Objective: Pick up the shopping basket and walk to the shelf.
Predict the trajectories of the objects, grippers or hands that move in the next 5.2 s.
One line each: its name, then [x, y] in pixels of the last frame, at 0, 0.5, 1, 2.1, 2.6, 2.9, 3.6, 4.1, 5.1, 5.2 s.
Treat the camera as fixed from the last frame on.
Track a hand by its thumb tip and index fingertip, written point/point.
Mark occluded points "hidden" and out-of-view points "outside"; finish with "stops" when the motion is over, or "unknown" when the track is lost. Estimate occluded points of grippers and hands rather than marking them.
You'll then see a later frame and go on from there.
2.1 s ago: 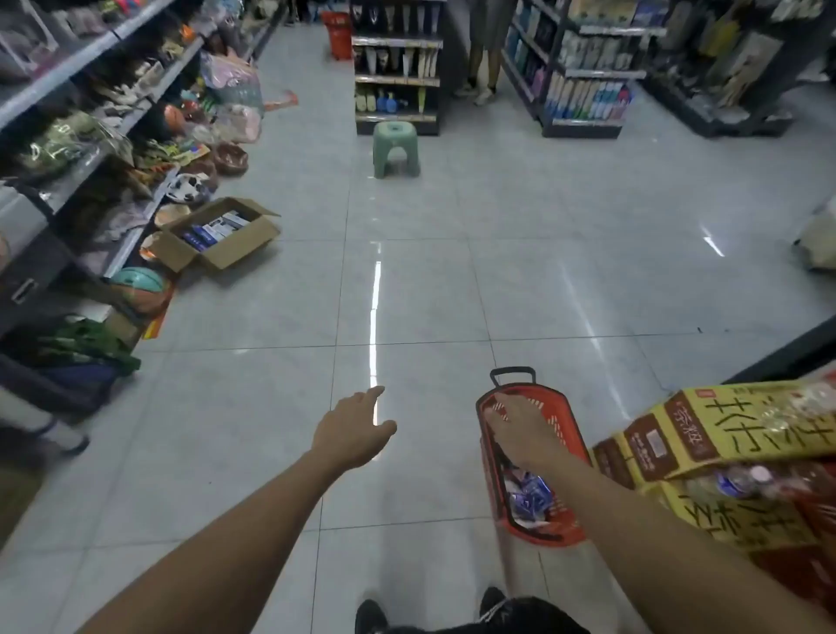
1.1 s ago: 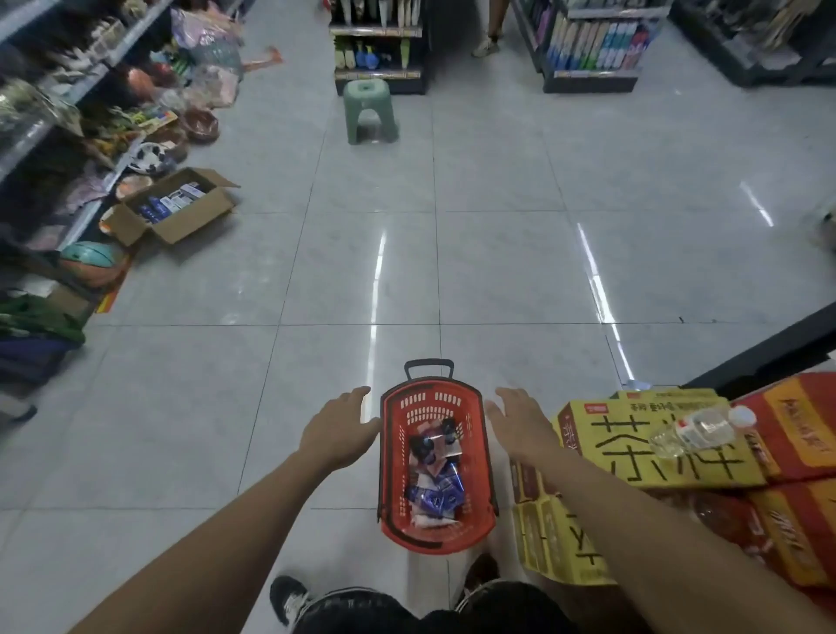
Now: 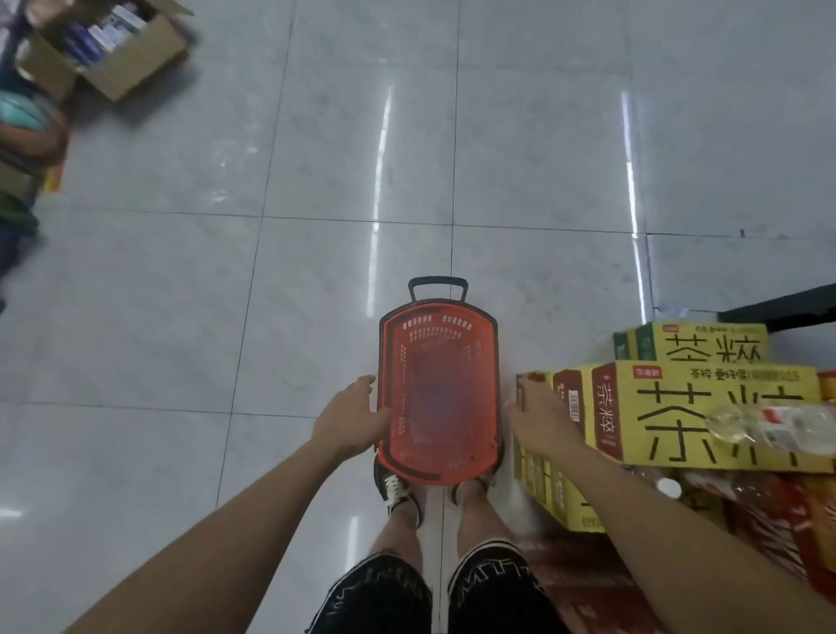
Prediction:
red shopping basket: [439, 390] [439, 390] [436, 374] [427, 389] [394, 381] [411, 332] [518, 118] [506, 19] outside outside
left hand: [397, 407]/[372, 377] [415, 396]/[397, 383] [401, 384]/[382, 372] [313, 335]/[288, 325] [253, 315]/[235, 320] [283, 252]/[265, 256] outside/[408, 21] outside outside outside
right hand: [508, 400]/[513, 396] [483, 390]/[490, 384] [476, 379]/[489, 373] [527, 340]/[547, 327] [495, 332]/[530, 313] [523, 279]/[559, 280] [634, 29]/[660, 43] outside outside outside

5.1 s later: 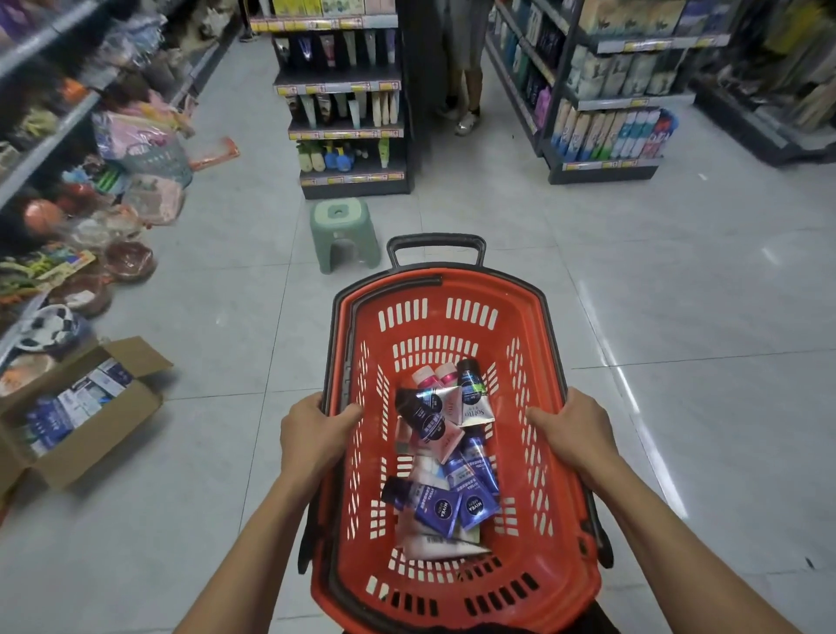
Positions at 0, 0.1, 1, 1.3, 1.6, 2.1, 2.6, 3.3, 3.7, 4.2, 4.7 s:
red shopping basket: [449, 455] [457, 415] [453, 237] [427, 192] [421, 172] [444, 129] [468, 97] [433, 67] [418, 56] [418, 36] [404, 34]
left hand: [364, 395]/[344, 401] [379, 360]/[359, 368] [394, 206]/[381, 219] [375, 164]/[365, 175] [372, 143]/[364, 154] [401, 103]/[394, 112] [427, 75]/[421, 82] [397, 52]/[392, 60] [383, 43]/[380, 50] [385, 30]/[383, 35] [373, 35]/[372, 41]
right hand: [524, 402]/[548, 402] [527, 368]/[548, 368] [494, 204]/[511, 208] [470, 167]/[488, 173] [463, 149]/[479, 154] [481, 111]/[491, 118] [499, 82]/[508, 88] [459, 49]/[470, 55] [443, 42]/[452, 46] [435, 26]/[443, 27] [406, 20]/[414, 23]

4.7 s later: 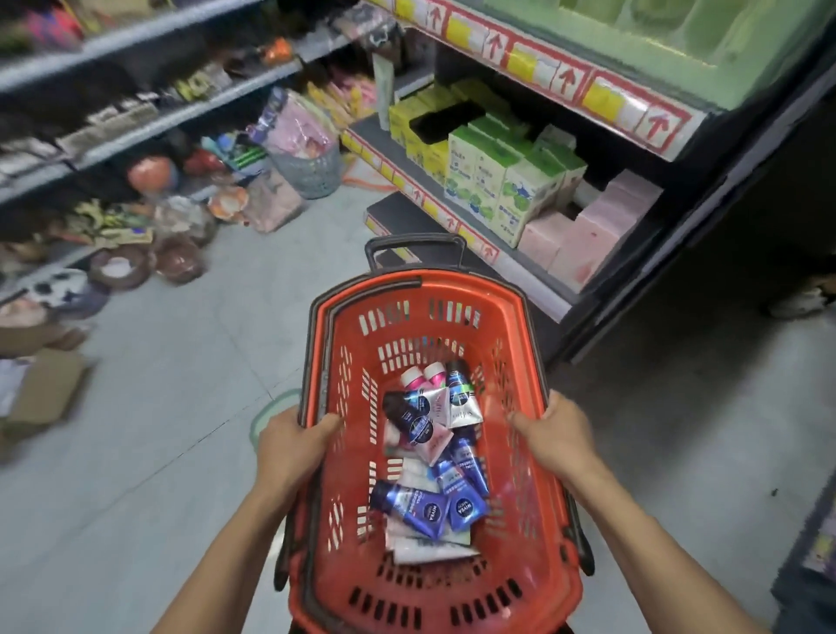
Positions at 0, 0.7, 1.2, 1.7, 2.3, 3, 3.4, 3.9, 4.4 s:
red shopping basket: [431, 455] [353, 378] [362, 326] [372, 335] [373, 360] [376, 365] [380, 372] stops
left hand: [338, 412]/[335, 414] [261, 362]/[261, 371] [279, 318]/[278, 328] [326, 335]/[320, 345] [348, 374]/[341, 377] [356, 384]/[343, 388] [339, 364]/[329, 371] [303, 350]/[291, 353] [212, 370]/[207, 360]
right hand: [497, 409]/[524, 417] [414, 322]/[433, 317] [407, 281]/[417, 275] [402, 307]/[412, 306] [404, 338]/[412, 335] [405, 346]/[416, 338] [398, 345]/[407, 343] [369, 336]/[372, 333] [321, 342]/[330, 343]

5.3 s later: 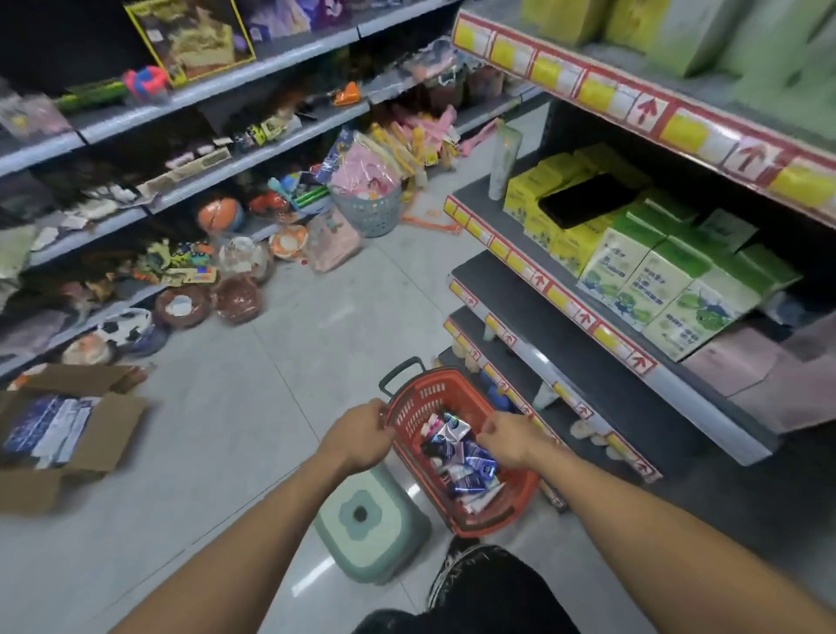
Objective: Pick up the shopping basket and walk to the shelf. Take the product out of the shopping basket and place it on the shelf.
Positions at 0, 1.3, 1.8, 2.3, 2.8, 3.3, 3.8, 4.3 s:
left hand: [399, 422]/[389, 410] [446, 318]/[458, 320] [481, 365]/[478, 373] [460, 413]/[460, 417] [440, 426]/[440, 429] [441, 421]/[443, 420] [443, 421]/[447, 422] [436, 420]/[452, 412]
right hand: [484, 434]/[488, 443] [473, 399]/[467, 406] [508, 436]/[510, 447] [485, 466]/[484, 474] [468, 465]/[468, 473] [466, 470]/[465, 477] [472, 475]/[470, 478] [476, 480]/[473, 486]

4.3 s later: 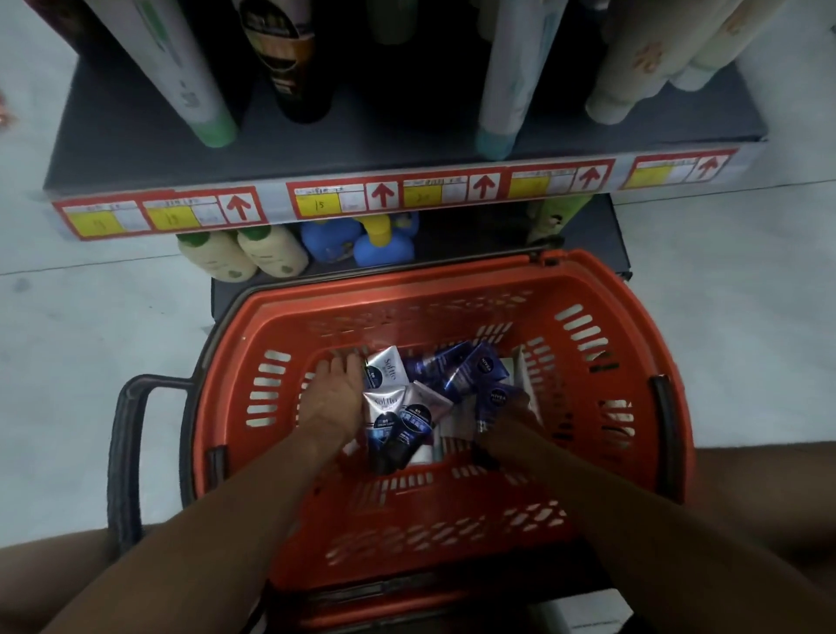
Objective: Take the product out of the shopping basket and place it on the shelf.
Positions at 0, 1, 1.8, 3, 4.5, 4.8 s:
silver and black Softto tube with green band: [379, 373] [356, 381] outside hidden hidden outside
blue Nivea tube: [494, 412] [496, 343] outside hidden outside outside
left hand: [346, 407]/[349, 364] [376, 419]/[329, 397] [122, 155]/outside unknown
right hand: [495, 398]/[497, 407] [483, 395]/[521, 352] [356, 147]/outside outside outside outside

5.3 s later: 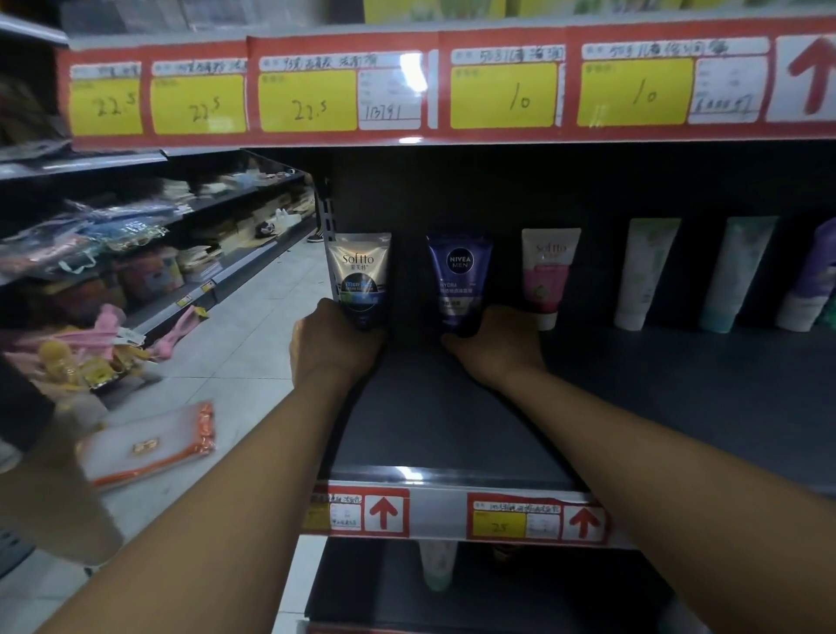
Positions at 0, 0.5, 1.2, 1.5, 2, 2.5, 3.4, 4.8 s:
left hand: [380, 318]/[342, 315] [381, 320]/[339, 314] [390, 380]/[368, 361] [483, 431]/[469, 394] [662, 619]/[659, 579] outside outside outside
right hand: [442, 333]/[466, 327] [440, 336]/[467, 326] [498, 393]/[530, 352] [606, 413]/[611, 395] [749, 595]/[750, 556] outside outside outside

